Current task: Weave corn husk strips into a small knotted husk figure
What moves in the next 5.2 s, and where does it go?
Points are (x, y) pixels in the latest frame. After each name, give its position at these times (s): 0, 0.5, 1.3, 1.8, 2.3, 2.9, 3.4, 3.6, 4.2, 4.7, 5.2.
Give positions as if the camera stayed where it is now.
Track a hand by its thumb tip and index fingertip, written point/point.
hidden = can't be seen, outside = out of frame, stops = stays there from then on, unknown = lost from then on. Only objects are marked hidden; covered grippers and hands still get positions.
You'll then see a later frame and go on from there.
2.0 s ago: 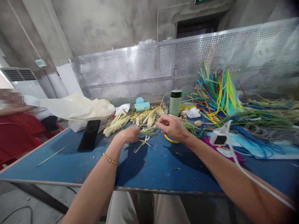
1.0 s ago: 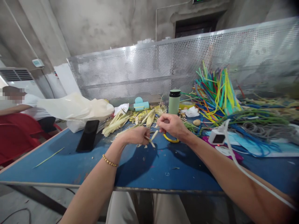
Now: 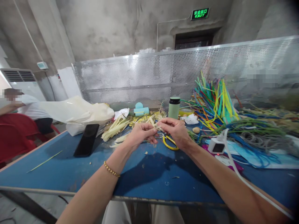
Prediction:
small knotted corn husk figure: (155, 128) (153, 126) (154, 128) (155, 128) (153, 127) (154, 134) (156, 129) (156, 129) (156, 131) stops
left hand: (159, 131)/(157, 135) (159, 131)/(154, 132) (159, 131)/(156, 131) (158, 128)/(155, 131) (155, 126)/(153, 129) (154, 129)/(154, 130) (157, 129)/(155, 132) (158, 133)/(157, 132) (161, 135)/(159, 136) (162, 134)/(159, 135) (162, 131)/(159, 137)
right hand: (158, 124)/(158, 125) (158, 126)/(156, 128) (158, 128)/(158, 132) (158, 130)/(158, 133) (160, 124)/(158, 126) (157, 128)/(154, 128) (162, 119)/(163, 119) (161, 121)/(162, 121) (157, 131)/(158, 132) stops

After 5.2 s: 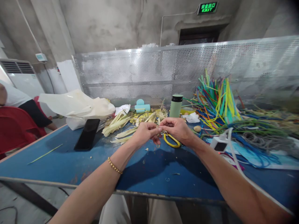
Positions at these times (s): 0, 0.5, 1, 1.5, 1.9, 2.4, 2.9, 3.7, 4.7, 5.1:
left hand: (165, 129)/(161, 134) (160, 125)/(158, 131) (158, 129)/(160, 133) (158, 130)/(159, 135) (164, 132)/(163, 132) (163, 124)/(163, 133) (169, 136)/(163, 141) (165, 130)/(161, 136) (162, 127)/(160, 129) (160, 126)/(159, 129)
right hand: (159, 128)/(161, 129) (163, 123)/(160, 124) (159, 125)/(159, 127) (160, 125)/(160, 125) (162, 120)/(165, 120) (160, 125)/(162, 125) (160, 124)/(163, 124) (160, 127)/(162, 127) (162, 119)/(165, 121) (159, 126)/(162, 129)

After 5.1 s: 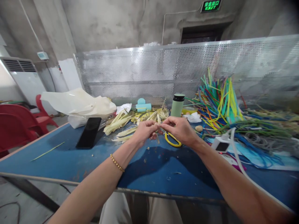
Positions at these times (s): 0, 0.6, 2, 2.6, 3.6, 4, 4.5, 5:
left hand: (162, 125)/(160, 128) (164, 127)/(162, 130) (163, 127)/(158, 127) (166, 126)/(161, 128) (163, 127)/(159, 128) (164, 128)/(161, 130) (165, 129)/(160, 133) (165, 133)/(165, 133)
right hand: (161, 125)/(163, 128) (162, 125)/(164, 127) (162, 124)/(165, 127) (162, 124)/(165, 127) (162, 126)/(162, 128) (161, 124)/(165, 128) (163, 122)/(165, 125) (165, 120)/(167, 123)

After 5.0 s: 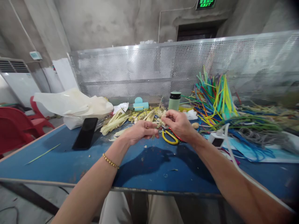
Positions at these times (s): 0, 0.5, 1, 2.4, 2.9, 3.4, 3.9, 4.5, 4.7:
small knotted corn husk figure: (158, 126) (158, 125) (156, 125) (156, 125) (156, 124) (154, 124) (147, 123) stops
left hand: (161, 131)/(162, 131) (162, 132)/(161, 134) (163, 129)/(158, 130) (163, 128)/(158, 129) (160, 125)/(155, 126) (159, 125)/(156, 126) (151, 120)/(149, 121) (153, 122)/(151, 123) (154, 122)/(151, 123)
right hand: (161, 118)/(164, 121) (160, 120)/(164, 123) (158, 123)/(163, 126) (158, 124)/(163, 128) (158, 122)/(159, 124) (158, 122)/(159, 125) (185, 111)/(183, 113) (179, 138)/(176, 134) (171, 135)/(171, 133)

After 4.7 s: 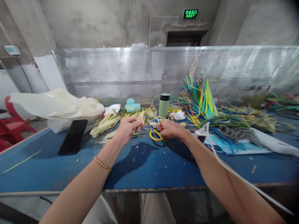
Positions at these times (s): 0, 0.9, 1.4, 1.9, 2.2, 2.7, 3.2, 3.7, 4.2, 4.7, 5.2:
small knotted corn husk figure: (139, 123) (141, 124) (147, 124) (151, 125) (148, 124) (140, 124) (141, 123) (148, 122) (147, 122) stops
scissors with yellow and red handles: (157, 133) (151, 136) stops
left hand: (144, 122)/(142, 123) (146, 124)/(144, 124) (149, 125)/(147, 125) (151, 128)/(150, 128) (149, 127)/(146, 127) (142, 122)/(139, 122) (144, 123)/(141, 123) (147, 124)/(146, 123) (146, 124)/(146, 124) (148, 126)/(146, 126) (147, 126)/(145, 126)
right hand: (161, 135)/(161, 132) (169, 129)/(168, 130) (166, 110)/(167, 109) (157, 118)/(154, 114) (172, 106)/(170, 102) (172, 105)/(173, 99) (162, 109)/(163, 107) (152, 120)/(151, 121) (149, 126)/(145, 120) (149, 125)/(148, 125) (152, 123)/(155, 125)

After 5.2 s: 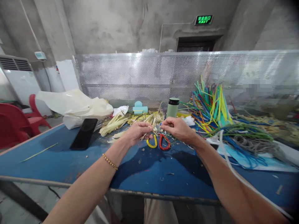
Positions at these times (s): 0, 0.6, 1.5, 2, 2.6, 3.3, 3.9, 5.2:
left hand: (155, 130)/(153, 129) (156, 133)/(155, 134) (158, 132)/(157, 133) (154, 132)/(153, 133) (159, 134)/(157, 134) (153, 126)/(150, 126) (155, 133)/(155, 133) (153, 128)/(151, 128)
right hand: (160, 127)/(163, 129) (156, 131)/(156, 132) (156, 130)/(156, 132) (159, 128)/(159, 130) (160, 125)/(160, 127) (157, 128)/(156, 131) stops

